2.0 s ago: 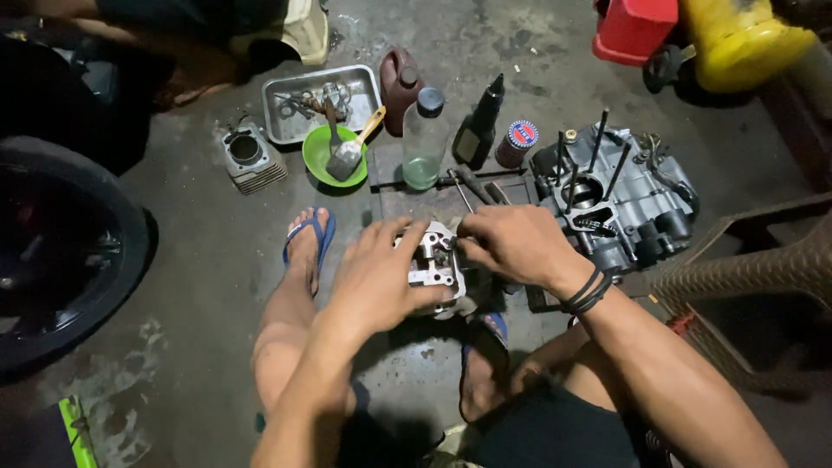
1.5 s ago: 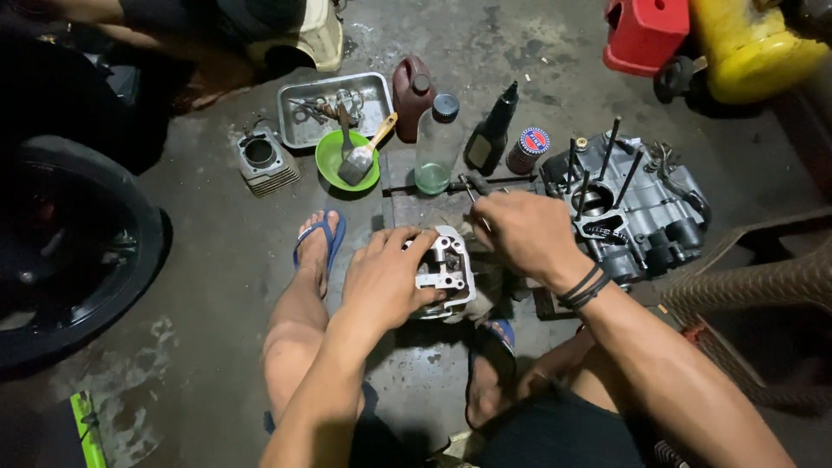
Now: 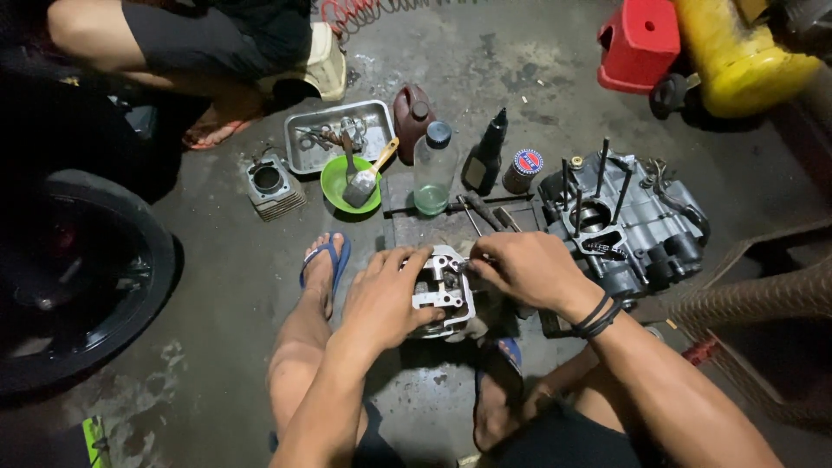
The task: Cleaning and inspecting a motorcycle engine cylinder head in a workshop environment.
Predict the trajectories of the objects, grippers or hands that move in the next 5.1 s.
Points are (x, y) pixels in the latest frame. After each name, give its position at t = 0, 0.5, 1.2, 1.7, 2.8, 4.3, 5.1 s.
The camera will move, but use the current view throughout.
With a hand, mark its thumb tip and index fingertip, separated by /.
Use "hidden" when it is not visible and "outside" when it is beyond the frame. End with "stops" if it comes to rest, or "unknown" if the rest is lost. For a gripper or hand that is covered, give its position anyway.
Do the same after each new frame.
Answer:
left hand: (435, 314)/(429, 249) (428, 321)/(410, 254) (431, 314)/(411, 255) (429, 310)/(413, 254) (430, 309)/(412, 253) (429, 312)/(414, 258) (429, 312)/(416, 259)
right hand: (481, 264)/(485, 260) (490, 254)/(495, 251) (478, 269)/(478, 263) (483, 259)/(489, 259) (481, 268)/(484, 264) (476, 261)/(468, 264) (479, 265)/(464, 267)

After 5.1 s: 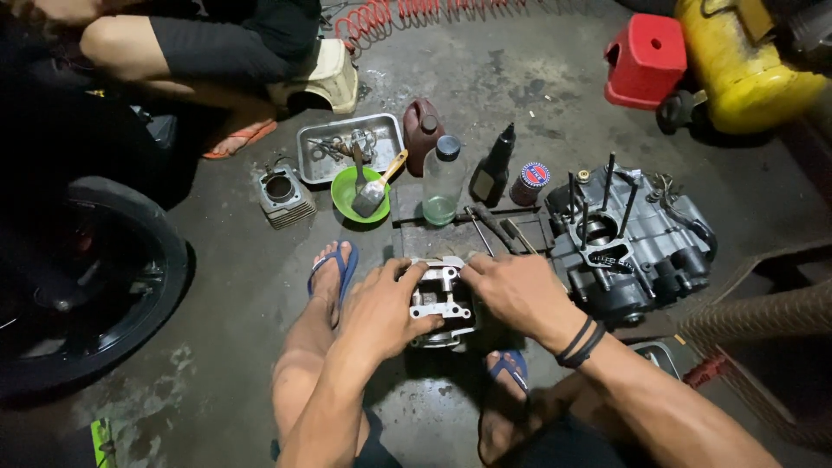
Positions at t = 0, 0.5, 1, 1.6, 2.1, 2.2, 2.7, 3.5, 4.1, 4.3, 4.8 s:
right hand: (486, 276)/(471, 277) (490, 312)/(479, 298) (483, 282)/(475, 277) (487, 295)/(476, 292) (489, 290)/(483, 275) (492, 288)/(488, 276) (493, 280)/(490, 274) (478, 285)/(483, 275) (484, 287)/(478, 280) stops

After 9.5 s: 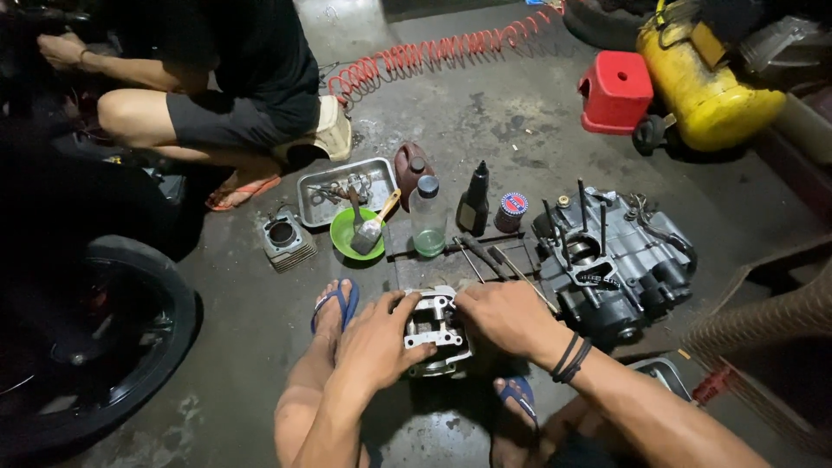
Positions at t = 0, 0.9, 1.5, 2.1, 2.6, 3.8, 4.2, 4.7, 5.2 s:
left hand: (427, 351)/(416, 296) (429, 351)/(420, 297) (428, 350)/(417, 296) (430, 351)/(417, 296) (426, 356)/(418, 295) (420, 352)/(406, 303) (421, 355)/(407, 302) (421, 354)/(407, 303) (414, 365)/(409, 302)
right hand: (470, 308)/(470, 299) (473, 319)/(481, 307) (469, 306)/(468, 298) (462, 306)/(461, 305) (491, 323)/(484, 317) (471, 313)/(468, 313) (475, 304)/(466, 315) (476, 304)/(466, 311) (483, 300)/(461, 308)

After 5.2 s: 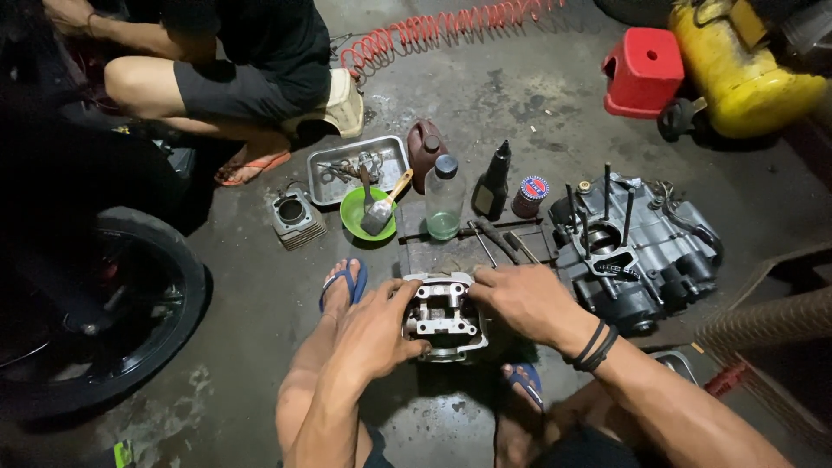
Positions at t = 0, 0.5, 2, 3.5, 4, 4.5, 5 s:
right hand: (496, 286)/(473, 293) (491, 289)/(481, 296) (488, 293)/(477, 294) (488, 303)/(480, 297) (486, 329)/(480, 324) (486, 303)/(480, 300) (496, 313)/(497, 316)

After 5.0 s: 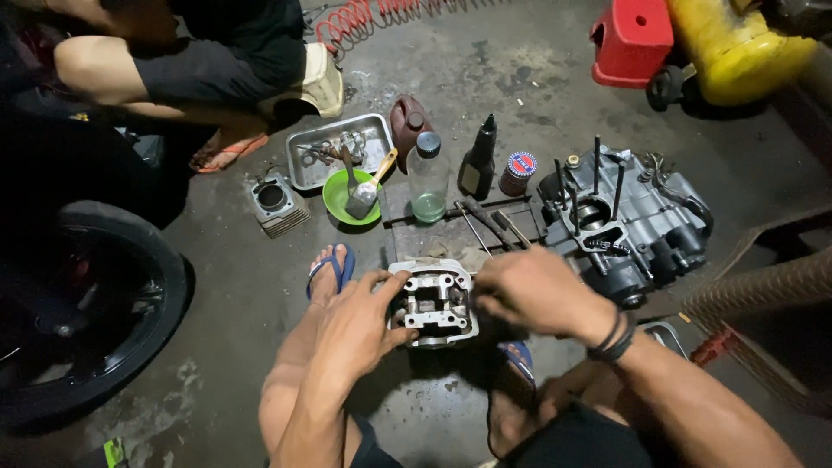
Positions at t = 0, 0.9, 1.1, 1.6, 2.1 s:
silver cylinder head: (433, 303) (436, 319) stops
small metal wrench: hidden (503, 277) (487, 286) stops
left hand: (408, 335)/(408, 275) (403, 367)/(408, 300) (405, 371)/(418, 300) (439, 370)/(416, 288) (425, 372)/(418, 283)
right hand: (485, 293)/(487, 296) (510, 287)/(508, 265) (503, 296)/(499, 283) (505, 298)/(502, 283) (505, 288)/(508, 276)

